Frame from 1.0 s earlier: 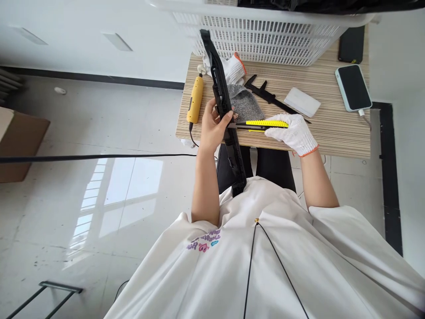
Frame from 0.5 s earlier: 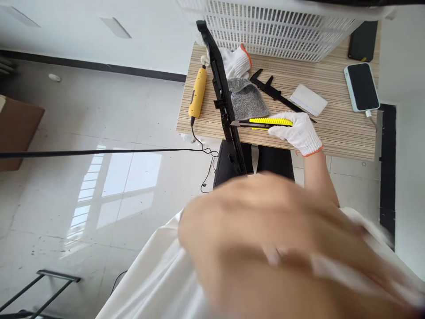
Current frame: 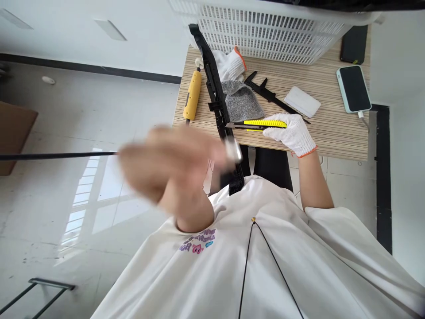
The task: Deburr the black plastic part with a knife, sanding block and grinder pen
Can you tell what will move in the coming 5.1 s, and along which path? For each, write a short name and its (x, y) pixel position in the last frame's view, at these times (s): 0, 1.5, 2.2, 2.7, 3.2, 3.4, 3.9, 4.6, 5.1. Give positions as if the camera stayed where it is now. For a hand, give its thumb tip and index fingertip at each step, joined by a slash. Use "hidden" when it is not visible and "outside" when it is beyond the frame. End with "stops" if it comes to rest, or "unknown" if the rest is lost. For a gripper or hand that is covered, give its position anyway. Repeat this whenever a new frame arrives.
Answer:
long black plastic part: (220, 108) (217, 112) (222, 118) (225, 119) stops
yellow utility knife: (262, 125) (261, 129) (257, 109) (259, 101) (261, 100) (261, 102) (261, 104) (268, 96) (269, 96)
right hand: (261, 133)/(261, 123) (262, 134)/(261, 124) (260, 112)/(262, 109) (259, 109)/(261, 107) (261, 110)/(262, 107) (261, 111)/(261, 107) (262, 109)/(264, 105) (267, 106)/(270, 105) (271, 102)/(273, 103)

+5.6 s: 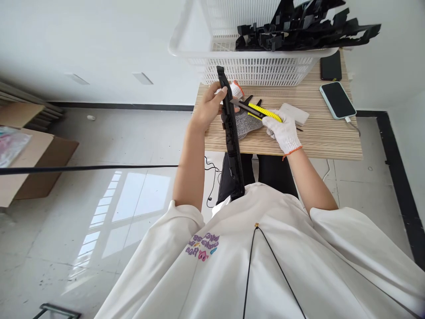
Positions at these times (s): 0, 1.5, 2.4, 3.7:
left hand: (229, 83)/(231, 86) (229, 130)/(235, 107) (230, 98)/(228, 98) (230, 102)/(230, 93)
right hand: (261, 120)/(263, 116) (260, 117)/(263, 117) (268, 113)/(270, 114) (259, 122)/(260, 120)

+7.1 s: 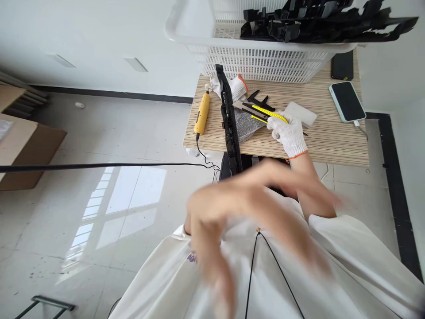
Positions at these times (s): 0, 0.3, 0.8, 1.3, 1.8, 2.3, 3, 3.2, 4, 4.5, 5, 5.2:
long black plastic part: (230, 130) (230, 130) (232, 137) (232, 138) (232, 137) (233, 138) (231, 138) (231, 138) (233, 140) stops
yellow utility knife: (265, 113) (263, 118) (259, 123) (258, 124) (261, 116) (258, 121) (262, 114) (264, 112) (264, 112) (262, 115) (260, 122) (261, 122)
left hand: (281, 253)/(297, 222) (205, 73)/(201, 55) (228, 81)/(225, 65) (233, 100)/(220, 64) (219, 92)/(230, 97) (242, 131)/(234, 112) (240, 124)/(230, 115) (240, 125)/(230, 115) (243, 126)/(232, 121) stops
right hand: (267, 117)/(270, 117) (265, 123)/(266, 121) (262, 126)/(261, 121) (261, 127)/(260, 122) (262, 124)/(260, 118) (262, 124)/(261, 117) (263, 122)/(263, 115) (263, 122)/(264, 116) stops

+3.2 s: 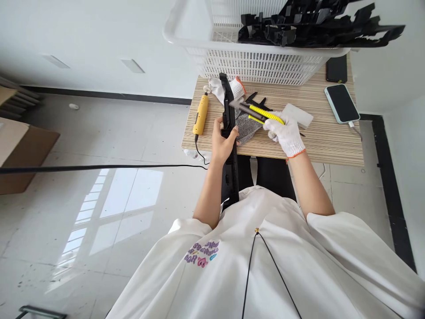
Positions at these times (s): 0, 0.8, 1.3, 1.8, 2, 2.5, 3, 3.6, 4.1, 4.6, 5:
yellow utility knife: (262, 113) (262, 113) (260, 117) (258, 123) (259, 123) (264, 114) (263, 117) (268, 112) (263, 118) stops

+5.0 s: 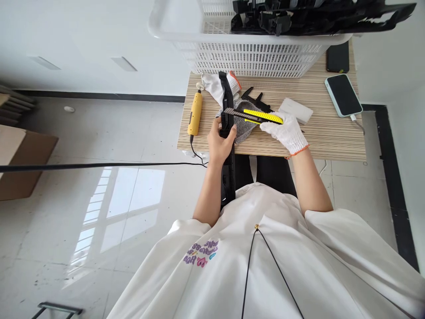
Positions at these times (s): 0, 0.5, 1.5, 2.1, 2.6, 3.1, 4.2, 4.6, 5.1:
yellow utility knife: (259, 117) (260, 114) (259, 116) (263, 109) (262, 112) (287, 96) (310, 95) stops
white sanding block: (297, 110) (297, 110) (297, 110) (297, 110) (297, 110) (297, 110) (294, 109) (241, 107) (224, 107)
right hand: (260, 123)/(263, 119) (259, 124)/(263, 121) (259, 123)/(264, 122) (260, 121)/(266, 121) (259, 122)/(264, 120) (291, 103)/(295, 85) (286, 115)/(292, 99) (243, 120)/(239, 98) (229, 116)/(230, 102)

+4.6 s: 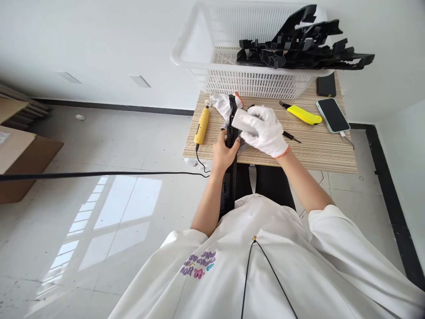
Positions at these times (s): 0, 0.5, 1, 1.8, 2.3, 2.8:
white sanding block: (244, 121) (229, 117) (232, 111) (240, 104) (233, 114) (227, 119)
right hand: (246, 132)/(242, 113) (233, 128)/(234, 116) (233, 126)/(235, 115) (232, 125)/(233, 116) (231, 129)/(230, 113) (229, 131)/(224, 121)

